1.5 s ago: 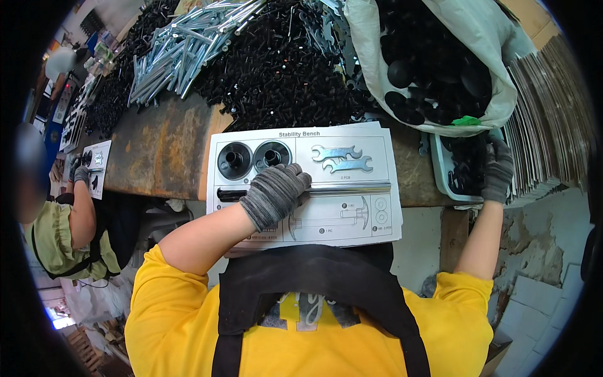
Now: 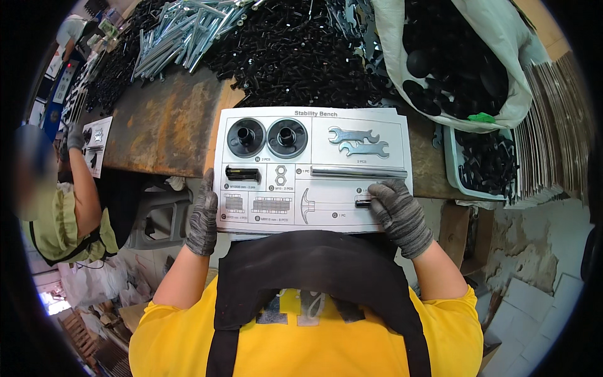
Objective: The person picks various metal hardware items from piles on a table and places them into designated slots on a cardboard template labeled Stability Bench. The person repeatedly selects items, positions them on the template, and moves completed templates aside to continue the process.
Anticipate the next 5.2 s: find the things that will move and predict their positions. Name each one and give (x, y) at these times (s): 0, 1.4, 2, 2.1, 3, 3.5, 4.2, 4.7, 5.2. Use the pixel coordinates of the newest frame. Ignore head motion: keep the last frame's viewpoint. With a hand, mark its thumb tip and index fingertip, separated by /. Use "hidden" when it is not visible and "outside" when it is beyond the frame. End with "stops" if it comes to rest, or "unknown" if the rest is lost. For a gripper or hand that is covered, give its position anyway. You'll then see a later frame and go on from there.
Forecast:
bunch of short black bolts: hidden hidden (291, 73) (299, 69) (244, 200) (249, 201) (249, 204) (109, 173) (109, 173)
left hand: (208, 186)/(213, 169) (302, 70)/(301, 60) (286, 81)/(296, 72) (288, 80)/(298, 72) (228, 204)/(231, 197) (243, 214)/(237, 197) (246, 214)/(243, 195) (230, 218)/(218, 192) (219, 216)/(218, 199)
right hand: (373, 205)/(374, 192) (329, 73)/(329, 67) (340, 104)/(337, 94) (340, 107)/(337, 98) (257, 202)/(261, 191) (264, 208)/(268, 194) (272, 218)/(263, 202) (422, 181)/(421, 167) (413, 189)/(407, 162)

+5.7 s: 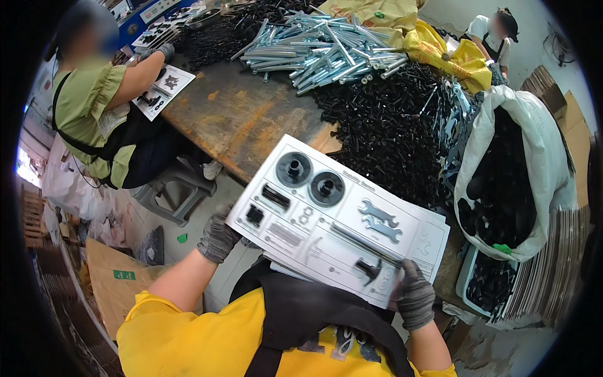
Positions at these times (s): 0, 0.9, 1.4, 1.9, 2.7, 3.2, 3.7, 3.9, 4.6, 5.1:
Stability Bench cardboard template: (322, 222) (241, 158) (230, 142) (227, 134) stops
silver metal rod: hidden hidden hidden hidden (331, 77) (393, 188) (408, 239) (401, 250) (402, 247) (394, 254)
left hand: (223, 202)/(245, 200) (196, 168)/(210, 158) (185, 155)/(196, 145) (322, 97)/(315, 76) (341, 83)/(337, 74) (401, 208)/(398, 185) (373, 199)/(374, 199) (370, 216)/(372, 216) (368, 236)/(369, 226) (361, 245)/(367, 235)
right hand: (403, 279)/(404, 261) (338, 220)/(331, 195) (397, 228)/(399, 215) (399, 231)/(401, 221) (399, 229)/(402, 218) (383, 241)/(398, 213) (421, 271)/(439, 253) (412, 279)/(436, 261) (426, 269)/(437, 255) (425, 272)/(432, 264)

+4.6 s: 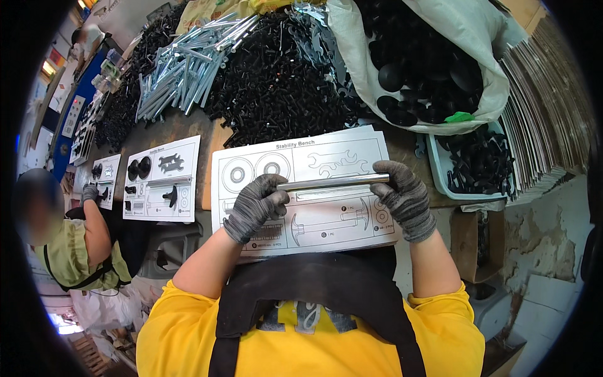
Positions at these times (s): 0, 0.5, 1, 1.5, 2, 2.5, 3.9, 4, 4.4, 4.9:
silver metal rod: (333, 182) (340, 192) stops
black round plastic foot: hidden hidden hidden hidden (283, 145) (239, 167) (238, 171) stops
black round plastic foot: hidden hidden hidden hidden (291, 148) (267, 173) (271, 168) stops
flat silver wrench: hidden hidden hidden hidden hidden hidden (342, 77) (339, 76) (344, 81) (348, 155)
flat silver wrench: hidden hidden hidden hidden hidden hidden hidden hidden (316, 52) (309, 82)
left hand: (286, 192)/(287, 182) (295, 202)/(297, 190) (284, 177)/(286, 168) (284, 172)/(287, 164) (236, 151)/(238, 139) (248, 181)/(249, 159) (289, 83)/(286, 67) (299, 64)/(297, 49) (316, 64)/(308, 57) (311, 95)/(306, 89)
right hand: (370, 190)/(374, 170) (387, 192)/(388, 180) (405, 128)/(408, 106) (393, 114)/(393, 108) (288, 148)/(287, 140) (275, 171)/(273, 152) (339, 70)/(353, 66) (336, 70)/(348, 66) (353, 66)/(354, 70) (359, 144)/(352, 135)

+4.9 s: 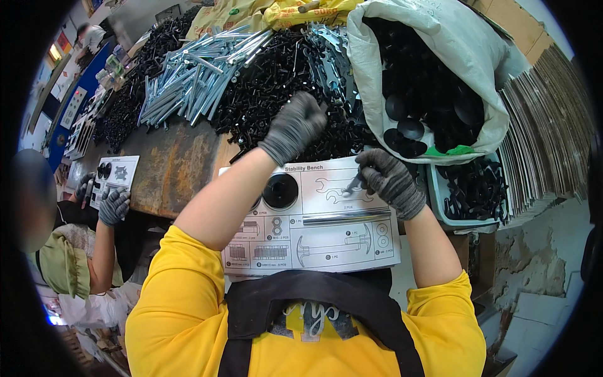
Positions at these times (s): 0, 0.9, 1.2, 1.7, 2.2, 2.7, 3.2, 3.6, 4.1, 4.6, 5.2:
black T-shaped knob: hidden hidden hidden hidden (455, 179) (360, 240) stops
flat silver wrench: (355, 182) (347, 195) stops
flat silver wrench: (322, 108) (340, 180) (339, 184) (342, 185) (338, 185) stops
long black bolt: hidden hidden hidden hidden hidden hidden hidden hidden hidden (263, 192) (237, 223)
long black bolt: hidden hidden hidden hidden hidden hidden hidden hidden hidden (272, 191) (273, 227)
left hand: (322, 121)/(318, 114) (322, 182)/(325, 172) (321, 188)/(324, 179) (315, 189)/(323, 173) (283, 188)/(292, 170) (242, 200)/(247, 186) (234, 191)/(232, 174) (250, 109)/(245, 89) (258, 93)/(260, 83) (253, 201)/(252, 189) (226, 229)/(219, 225)
right hand: (365, 172)/(358, 162) (363, 200)/(364, 188) (362, 199)/(364, 186) (424, 179)/(427, 173) (448, 184)/(455, 176) (364, 239)/(370, 224) (372, 221)/(377, 201) (359, 187)/(361, 176) (353, 191)/(352, 179) (275, 194)/(268, 192) (277, 241)/(276, 227)

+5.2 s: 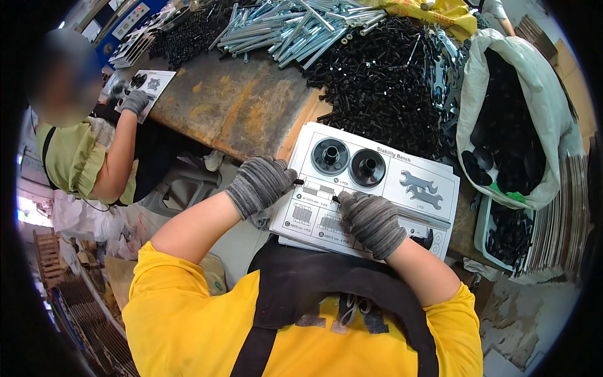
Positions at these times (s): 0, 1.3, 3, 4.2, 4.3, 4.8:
long black bolt: (298, 182) (321, 186) stops
long black bolt: (336, 199) (320, 206) (319, 193) stops
left hand: (292, 186)/(283, 178) (305, 188)/(308, 178) (360, 101)/(367, 96) (300, 217)/(310, 210) (300, 221)/(311, 213) (304, 223)/(315, 203)
right hand: (344, 216)/(347, 201) (334, 207)/(336, 196) (405, 113)/(397, 94) (326, 223)/(321, 211) (328, 220)/(323, 207) (321, 224)/(329, 213)

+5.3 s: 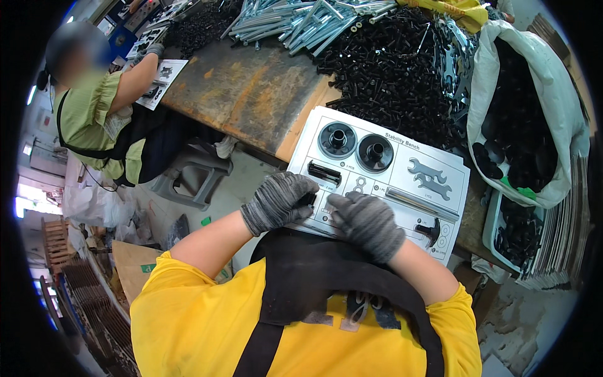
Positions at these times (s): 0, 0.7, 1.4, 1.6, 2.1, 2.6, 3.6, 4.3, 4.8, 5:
Stability Bench cardboard template: (374, 187) (375, 188) (356, 180) (331, 170) (255, 136) (238, 115) (216, 99) stops
stack of cardboard templates: hidden hidden hidden (447, 183) (447, 183) (447, 183) (375, 185) stops
bunch of short black bolts: (309, 199) (172, 107) stops
black round plastic feet: hidden hidden hidden hidden hidden hidden hidden (483, 152) (428, 125) (349, 130)
left hand: (309, 209)/(314, 189) (282, 211)/(280, 179) (261, 185)/(261, 163) (236, 161)/(236, 148) (203, 157)/(218, 141) (202, 136)/(212, 124) (297, 162)/(294, 133) (350, 170)/(350, 139) (318, 149)/(313, 119) (323, 133)/(317, 104)
right hand: (337, 214)/(334, 199) (459, 222)/(460, 209) (447, 220)/(442, 203) (430, 216)/(424, 199) (330, 183)/(321, 162) (312, 166)/(303, 147) (442, 212)/(454, 199) (475, 148)/(484, 146) (425, 128)/(425, 117) (353, 138)/(352, 121)

